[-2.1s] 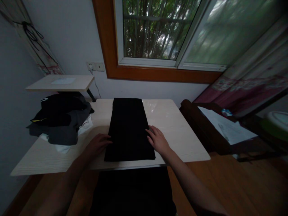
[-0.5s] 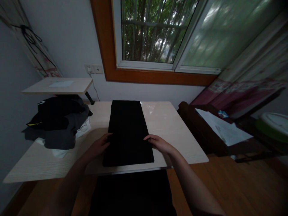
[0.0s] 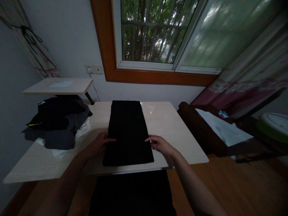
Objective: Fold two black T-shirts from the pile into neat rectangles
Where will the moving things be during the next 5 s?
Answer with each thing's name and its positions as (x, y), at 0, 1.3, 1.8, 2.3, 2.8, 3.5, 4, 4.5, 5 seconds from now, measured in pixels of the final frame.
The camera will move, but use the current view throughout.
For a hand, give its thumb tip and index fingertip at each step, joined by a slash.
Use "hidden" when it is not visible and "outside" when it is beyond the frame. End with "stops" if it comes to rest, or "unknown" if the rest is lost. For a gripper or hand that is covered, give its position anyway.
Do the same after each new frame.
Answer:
black T-shirt: (128, 132) (127, 134) (126, 128) (126, 128) (126, 130) (127, 139) stops
left hand: (107, 143)/(116, 140) (101, 149)/(104, 149) (111, 130)/(108, 124) (110, 134)/(105, 124) (109, 136)/(106, 124) (106, 135)/(108, 127) (112, 127)/(110, 121) (110, 133)/(112, 128) (118, 123)/(120, 118)
right hand: (152, 146)/(145, 142) (157, 147)/(156, 148) (146, 128)/(147, 124) (145, 137)/(146, 125) (144, 137)/(145, 128) (150, 130)/(151, 131) (142, 127)/(142, 121) (144, 132)/(141, 129) (134, 122)/(131, 116)

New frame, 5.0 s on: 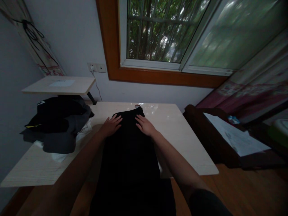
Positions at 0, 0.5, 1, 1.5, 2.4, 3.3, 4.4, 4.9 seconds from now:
right hand: (137, 125)/(135, 119) (136, 115)/(138, 110) (144, 116)/(143, 110) (153, 132)/(148, 129) (150, 146)/(147, 143) (150, 130)/(149, 126) (148, 145)/(148, 132) (151, 133)/(155, 134)

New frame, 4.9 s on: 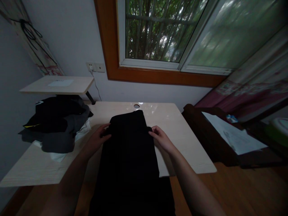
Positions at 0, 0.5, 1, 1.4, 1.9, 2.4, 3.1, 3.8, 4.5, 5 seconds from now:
black T-shirt: (129, 146) (127, 140) (127, 141) (128, 135) (128, 136) (128, 136) (128, 137) (127, 142) stops
left hand: (111, 135)/(110, 125) (111, 117)/(108, 112) (110, 132)/(108, 122) (110, 123)/(111, 112) (110, 128)/(108, 120) (104, 158)/(105, 138) (102, 153)/(103, 141) (106, 155)/(109, 153) (123, 138)/(124, 129) (109, 129)/(109, 123)
right hand: (150, 132)/(153, 133) (145, 114)/(147, 113) (145, 133)/(145, 122) (147, 124)/(145, 113) (146, 125)/(146, 119) (152, 154)/(146, 141) (156, 143)/(154, 140) (157, 159)/(156, 157) (132, 134)/(134, 125) (146, 131)/(145, 124)

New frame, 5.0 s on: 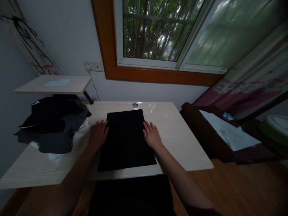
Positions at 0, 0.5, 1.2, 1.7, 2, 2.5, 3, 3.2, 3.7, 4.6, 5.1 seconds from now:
black T-shirt: (126, 140) (127, 140) (128, 148) (128, 148) (128, 147) (128, 147) (128, 147) (128, 147) (128, 147) (128, 147) (128, 134)
left hand: (108, 128)/(108, 122) (111, 135)/(105, 125) (110, 148)/(109, 132) (111, 125)/(106, 118) (111, 120)/(107, 114) (118, 123)/(120, 117) (121, 128)/(120, 120) (114, 128)/(114, 121) (104, 134)/(103, 128) (114, 138)/(108, 126) (110, 123)/(103, 111)
right hand: (144, 130)/(143, 123) (145, 135)/(146, 125) (149, 152)/(148, 133) (144, 123)/(145, 122) (145, 116)/(145, 119) (139, 119)/(138, 114) (133, 125)/(134, 117) (141, 125)/(140, 118) (151, 131)/(150, 126) (146, 140)/(146, 129) (150, 124)/(150, 119)

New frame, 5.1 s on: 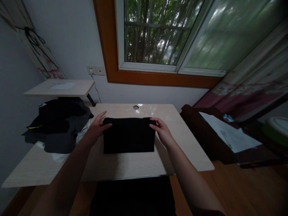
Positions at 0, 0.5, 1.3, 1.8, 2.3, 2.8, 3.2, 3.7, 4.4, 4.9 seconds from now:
black T-shirt: (129, 135) (129, 129) (131, 136) (131, 137) (131, 133) stops
right hand: (151, 125)/(151, 121) (150, 135)/(151, 131) (146, 126)/(149, 120) (149, 129)/(150, 125) (149, 122)/(151, 119) (141, 125)/(139, 119) (136, 128)/(135, 122) (147, 125)/(145, 120) (154, 126)/(151, 123) (154, 130)/(150, 126)

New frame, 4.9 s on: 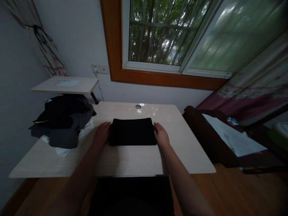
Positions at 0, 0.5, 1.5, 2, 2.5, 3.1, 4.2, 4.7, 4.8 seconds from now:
right hand: (155, 130)/(151, 125) (155, 131)/(151, 126) (155, 131)/(151, 126) (155, 131)/(151, 126) (157, 132)/(153, 124) (148, 138)/(143, 133) (144, 139)/(142, 139) (129, 132)/(129, 124) (133, 130)/(132, 122)

